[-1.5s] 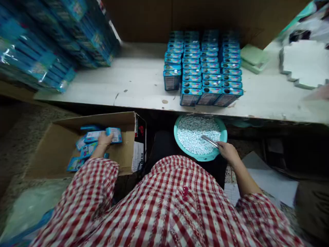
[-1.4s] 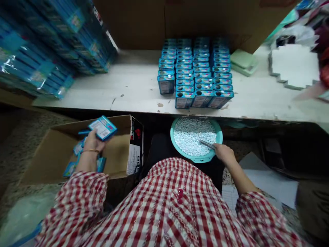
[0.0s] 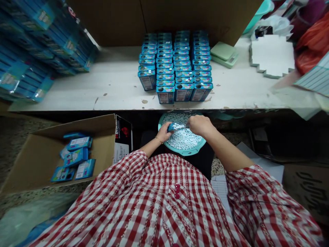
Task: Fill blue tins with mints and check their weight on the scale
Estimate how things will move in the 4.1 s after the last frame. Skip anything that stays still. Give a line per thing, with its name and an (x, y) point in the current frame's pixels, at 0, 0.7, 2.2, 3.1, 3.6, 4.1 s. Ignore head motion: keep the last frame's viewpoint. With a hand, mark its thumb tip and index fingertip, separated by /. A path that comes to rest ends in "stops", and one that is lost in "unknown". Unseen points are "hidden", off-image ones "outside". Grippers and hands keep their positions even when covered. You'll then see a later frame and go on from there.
blue mint tin: (174, 127) (174, 129) hidden (173, 127) (170, 126) (162, 123)
narrow metal scoop: (183, 126) (183, 131) (187, 136) (183, 126) (192, 129) hidden
right hand: (192, 124)/(189, 124) (186, 135)/(183, 132) (192, 137)/(189, 136) (192, 126)/(188, 126) (201, 131)/(198, 131) unknown

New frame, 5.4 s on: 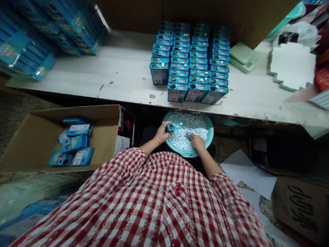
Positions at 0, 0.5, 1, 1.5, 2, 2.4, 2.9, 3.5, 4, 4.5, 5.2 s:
blue mint tin: (175, 127) (175, 127) (175, 128) (158, 97) (159, 78) stops
blue mint tin: (75, 143) (75, 143) (75, 143) (75, 143) (75, 143) (76, 141) (73, 128) (152, 127) (157, 153) (146, 154) (173, 124)
narrow metal scoop: (189, 137) (192, 131) (190, 131) (202, 140) (193, 140) (187, 134) (187, 138) (190, 138) (197, 136) (195, 133) (191, 128)
left hand: (172, 131)/(171, 124) (172, 131)/(173, 124) (171, 132)/(175, 125) (159, 103)/(153, 92) (142, 88)/(134, 75) (82, 141)/(67, 139) (75, 126)/(78, 126) (136, 122)/(154, 123) (156, 147)/(164, 138) (142, 158)/(147, 150) (172, 131)/(171, 123)
right hand: (193, 137)/(191, 138) (199, 136)/(196, 138) (201, 134)/(198, 134) (208, 145)/(205, 144) (198, 146)/(198, 146) (191, 139)/(193, 138) (191, 142)/(190, 142) (195, 142)/(193, 141) (203, 141)/(202, 139) unknown

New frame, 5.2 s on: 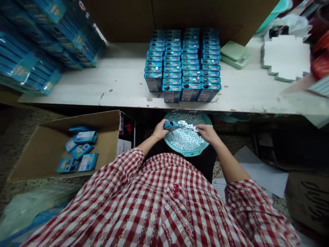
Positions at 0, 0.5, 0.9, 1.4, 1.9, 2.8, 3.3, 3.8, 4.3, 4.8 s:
narrow metal scoop: (189, 126) (187, 127) (187, 133) (188, 124) (184, 124) (188, 126) (182, 124) (190, 136) (189, 127) (182, 126)
right hand: (195, 130)/(191, 130) (197, 128)/(195, 128) (192, 136)/(190, 135) (194, 129)/(191, 130) (193, 124)/(191, 125) (194, 131)/(191, 131) (191, 125)/(190, 126) (194, 137)/(192, 136) (196, 132)/(192, 135) (193, 126)/(191, 127)

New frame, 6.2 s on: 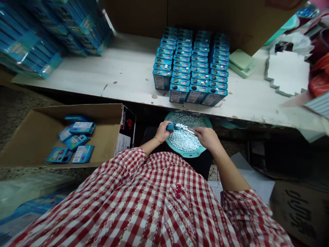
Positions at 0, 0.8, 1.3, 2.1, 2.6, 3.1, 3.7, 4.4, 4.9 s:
blue mint tin: (173, 127) (160, 88) (160, 86) (164, 83) (164, 84) (162, 85) stops
narrow metal scoop: (187, 129) (195, 140) (193, 140) (189, 138) stops
left hand: (171, 131)/(172, 124) (159, 94)/(155, 87) (159, 92)/(152, 81) (166, 77)/(171, 75) (164, 77)/(168, 78) (156, 71)/(158, 68) (164, 77)/(164, 69) (170, 57)/(167, 54) (175, 48)/(170, 46)
right hand: (195, 133)/(192, 134) (201, 144)/(197, 144) (198, 145)/(195, 144) (195, 144)/(192, 141) (195, 143)/(192, 142) (194, 143)/(191, 142) (193, 142)/(191, 141) (194, 142)/(191, 141) (194, 143)/(188, 142)

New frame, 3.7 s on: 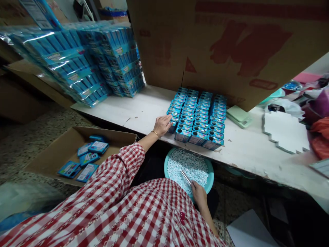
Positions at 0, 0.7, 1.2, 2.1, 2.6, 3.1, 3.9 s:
narrow metal scoop: (186, 178) (187, 177) (187, 177) (190, 174) (191, 183) (191, 183) (207, 178)
left hand: (173, 123)/(174, 117) (180, 109)/(178, 105) (184, 102)/(181, 100) (185, 155)/(187, 149) (171, 157)/(171, 155) (168, 166)/(169, 161) (171, 161)/(171, 159)
right hand: (192, 184)/(191, 182) (193, 184)/(190, 182) (193, 185)/(188, 182) (200, 182)/(200, 174) (198, 193)/(199, 188) (198, 197)/(200, 191) (209, 187)/(209, 185)

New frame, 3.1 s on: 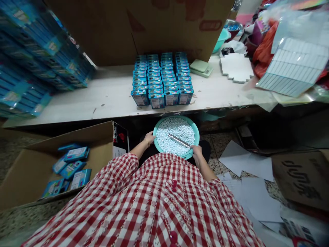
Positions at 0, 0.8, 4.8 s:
narrow metal scoop: (180, 141) (191, 128) (74, 86)
teal bowl of mints: (176, 137) (176, 131) (67, 93)
left hand: (157, 136)/(156, 132) (158, 131)/(158, 130) (177, 120)/(174, 120)
right hand: (190, 146)/(190, 142) (195, 133)/(194, 133) (236, 144)/(230, 143)

